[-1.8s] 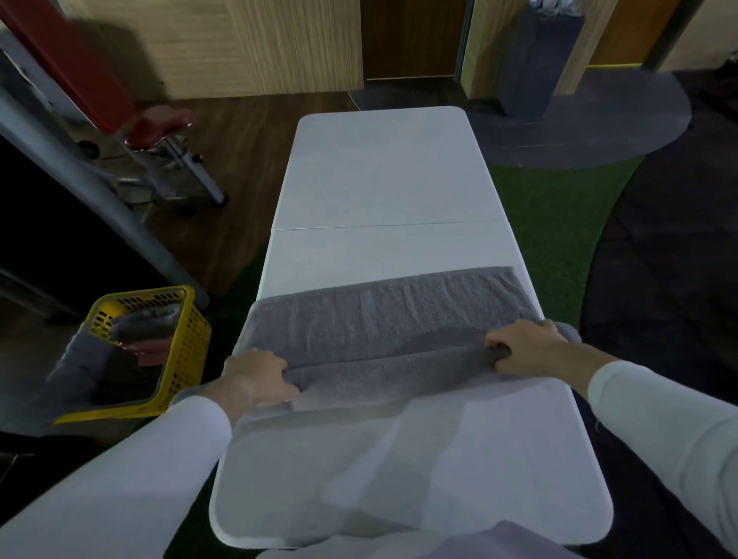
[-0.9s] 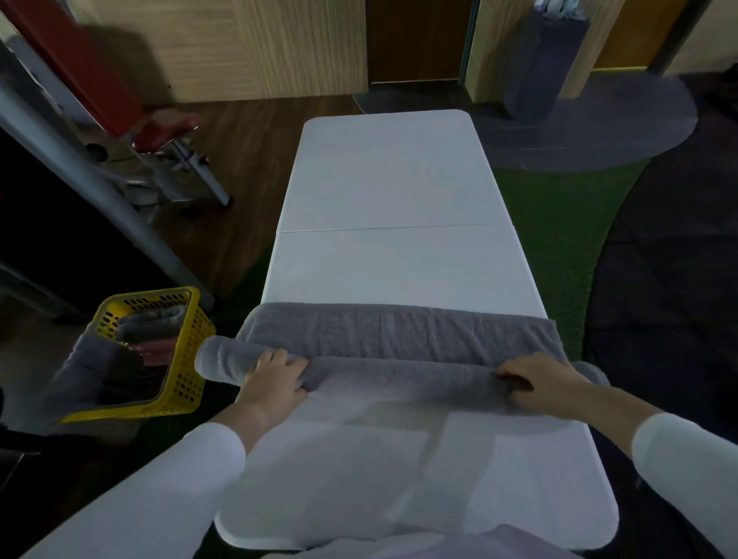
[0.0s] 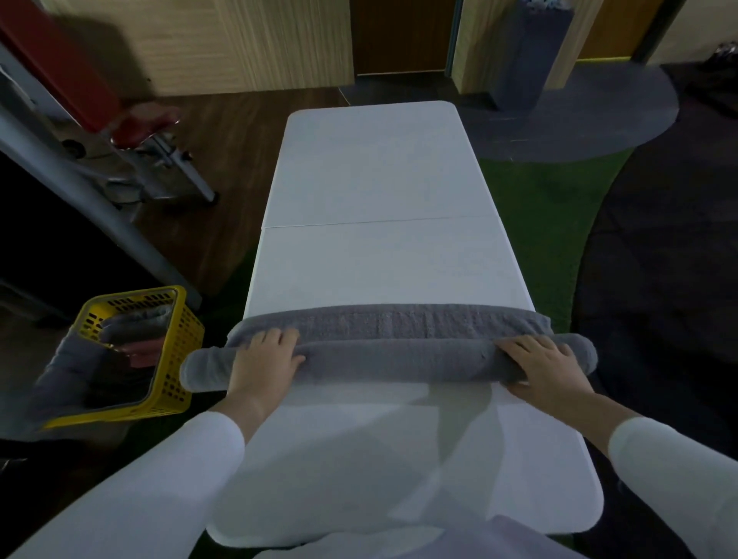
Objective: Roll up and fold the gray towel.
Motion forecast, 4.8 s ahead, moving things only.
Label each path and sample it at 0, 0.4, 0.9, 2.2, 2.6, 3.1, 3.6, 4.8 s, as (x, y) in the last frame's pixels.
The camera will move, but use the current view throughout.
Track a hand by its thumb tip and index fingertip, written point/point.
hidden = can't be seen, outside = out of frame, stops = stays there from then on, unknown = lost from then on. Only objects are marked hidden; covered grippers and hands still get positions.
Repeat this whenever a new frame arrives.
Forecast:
gray towel: (390, 349) (389, 331) (386, 305) (397, 407) (403, 428) (399, 423) (384, 436) (377, 415)
left hand: (302, 356)/(292, 341) (306, 377)/(301, 336) (301, 312)/(296, 288) (332, 392)/(344, 374) (308, 380)/(321, 332) (304, 425)/(321, 374) (300, 436)/(322, 353) (345, 467)/(324, 389)
right hand: (501, 381)/(495, 343) (500, 327)/(501, 307) (483, 295)/(485, 291) (446, 371)/(421, 356) (433, 341)/(446, 303) (382, 375)/(357, 342) (367, 413)/(341, 373) (430, 422)/(400, 360)

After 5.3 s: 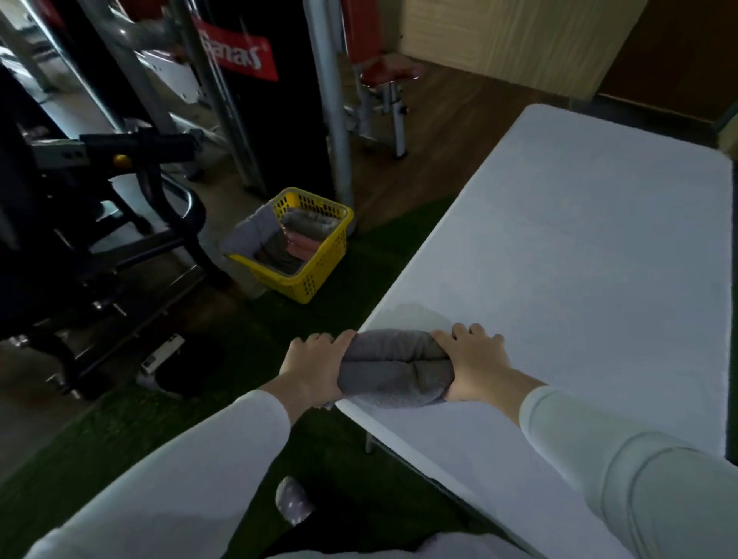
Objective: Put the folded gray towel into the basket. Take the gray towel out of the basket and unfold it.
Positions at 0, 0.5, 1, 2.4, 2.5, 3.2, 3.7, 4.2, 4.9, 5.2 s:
gray towel: (394, 368) (234, 311) (206, 250) (303, 204) (307, 208) (308, 212) (319, 217) stops
gray towel: (258, 236) (258, 236) (258, 236) (258, 236) (258, 236) (258, 236) (254, 236) (254, 244) (245, 184) (257, 115)
left hand: (346, 393)/(356, 327) (183, 329)/(192, 273) (162, 257)/(170, 213) (277, 201)/(288, 188) (282, 207)/(294, 192) (286, 212)/(294, 190) (247, 217)/(247, 216) (240, 228)/(241, 230) (234, 168)/(236, 172) (249, 82)/(254, 87)
right hand: (430, 398)/(434, 337) (268, 329)/(268, 284) (238, 266)/(241, 228) (304, 208)/(322, 191) (309, 213)/(326, 196) (311, 219)/(326, 200) (264, 213)/(266, 208) (254, 220)/(253, 222) (255, 161)/(254, 163) (275, 89)/(277, 91)

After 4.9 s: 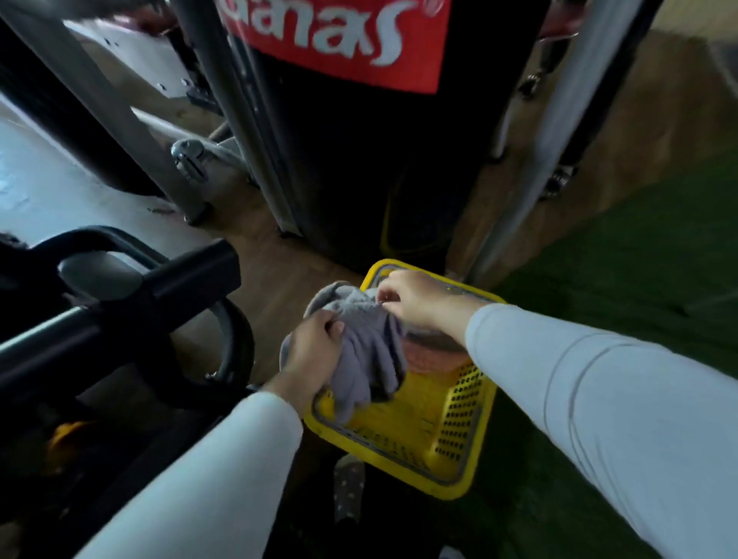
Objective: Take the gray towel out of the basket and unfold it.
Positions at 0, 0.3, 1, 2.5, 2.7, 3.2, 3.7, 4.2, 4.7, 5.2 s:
gray towel: (360, 346) (495, 278) hidden hidden outside outside outside outside outside outside
left hand: (336, 321)/(335, 320) (471, 169)/(471, 178) unknown
right hand: (382, 301)/(377, 300) (567, 190)/(558, 189) unknown

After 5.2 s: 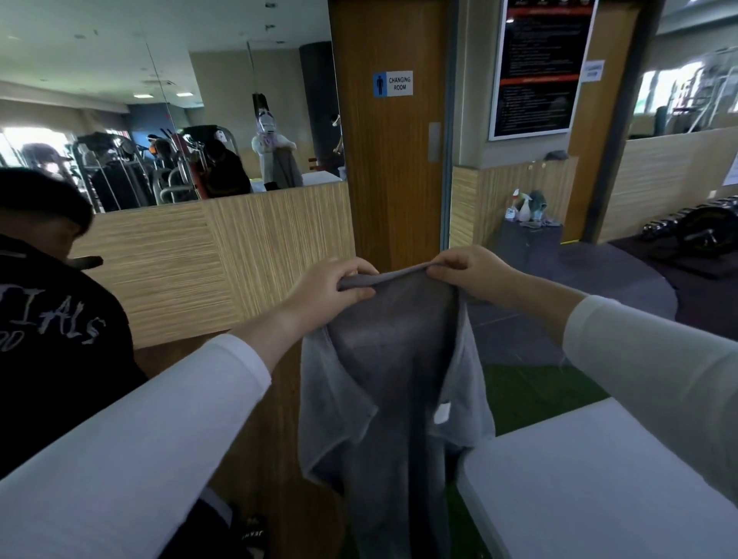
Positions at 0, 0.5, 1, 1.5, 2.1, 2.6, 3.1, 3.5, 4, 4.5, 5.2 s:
gray towel: (394, 403) (412, 392) (431, 359) (433, 334) (403, 306) (409, 251) (444, 230) (484, 232) (559, 251) (673, 290) outside
left hand: (375, 284)/(381, 278) (344, 236)/(352, 247) (353, 241)/(357, 255) (348, 199)/(347, 220) (325, 163)/(326, 174) (354, 118)/(357, 128) (398, 113)/(401, 124) (448, 110)/(451, 120) (537, 122)/(541, 131) (696, 138)/(691, 149) unknown
right hand: (427, 269)/(424, 276) (456, 270)/(453, 276) (520, 223)/(509, 231) (513, 224)/(514, 238) (498, 199)/(494, 206) (521, 137)/(519, 137) (559, 121)/(555, 129) (628, 111)/(618, 119) outside/(734, 120) outside outside

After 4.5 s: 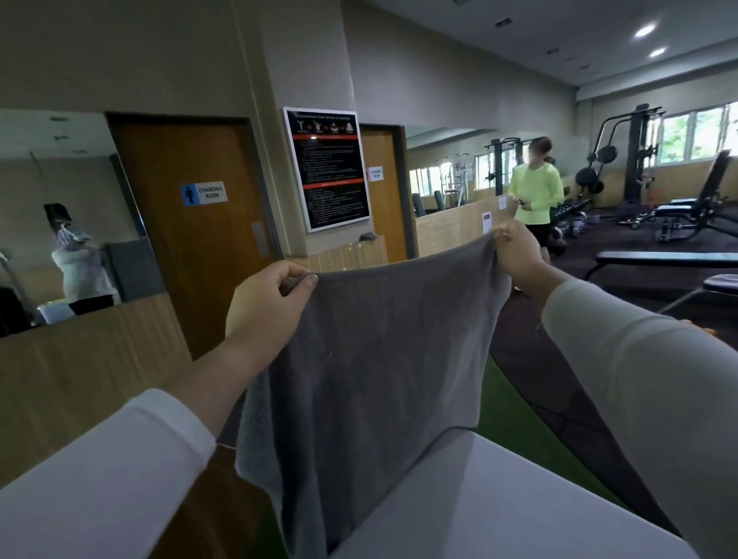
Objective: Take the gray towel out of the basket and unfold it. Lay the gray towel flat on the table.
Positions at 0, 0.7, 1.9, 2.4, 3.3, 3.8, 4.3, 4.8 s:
gray towel: (369, 375) (616, 477) hidden hidden hidden hidden hidden hidden
left hand: (311, 274)/(315, 279) (649, 457)/(637, 455) unknown
right hand: (501, 231)/(495, 242) outside/(725, 297) unknown

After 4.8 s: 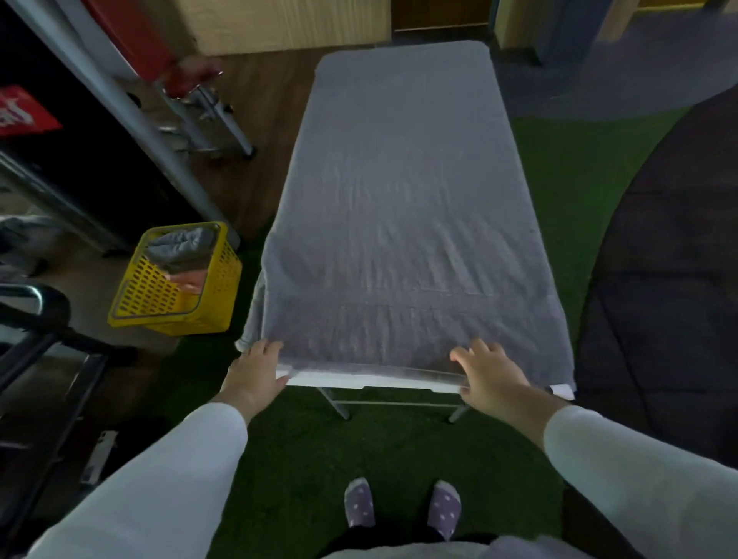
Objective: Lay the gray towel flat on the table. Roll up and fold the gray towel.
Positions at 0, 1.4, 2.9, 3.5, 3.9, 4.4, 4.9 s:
gray towel: (406, 207) (392, 210) (408, 206) (415, 210) (394, 206) (367, 208) (356, 205)
left hand: (292, 373)/(284, 340) (314, 374)/(320, 368) (388, 368)/(403, 345) (379, 371)/(394, 346) (296, 372)/(304, 346) (234, 347)/(239, 348) (232, 343)/(228, 349)
right hand: (460, 388)/(449, 352) (482, 390)/(473, 378) (575, 375)/(551, 379) (516, 361)/(503, 351) (403, 385)/(392, 353) (397, 377)/(394, 353) (394, 380)/(393, 353)

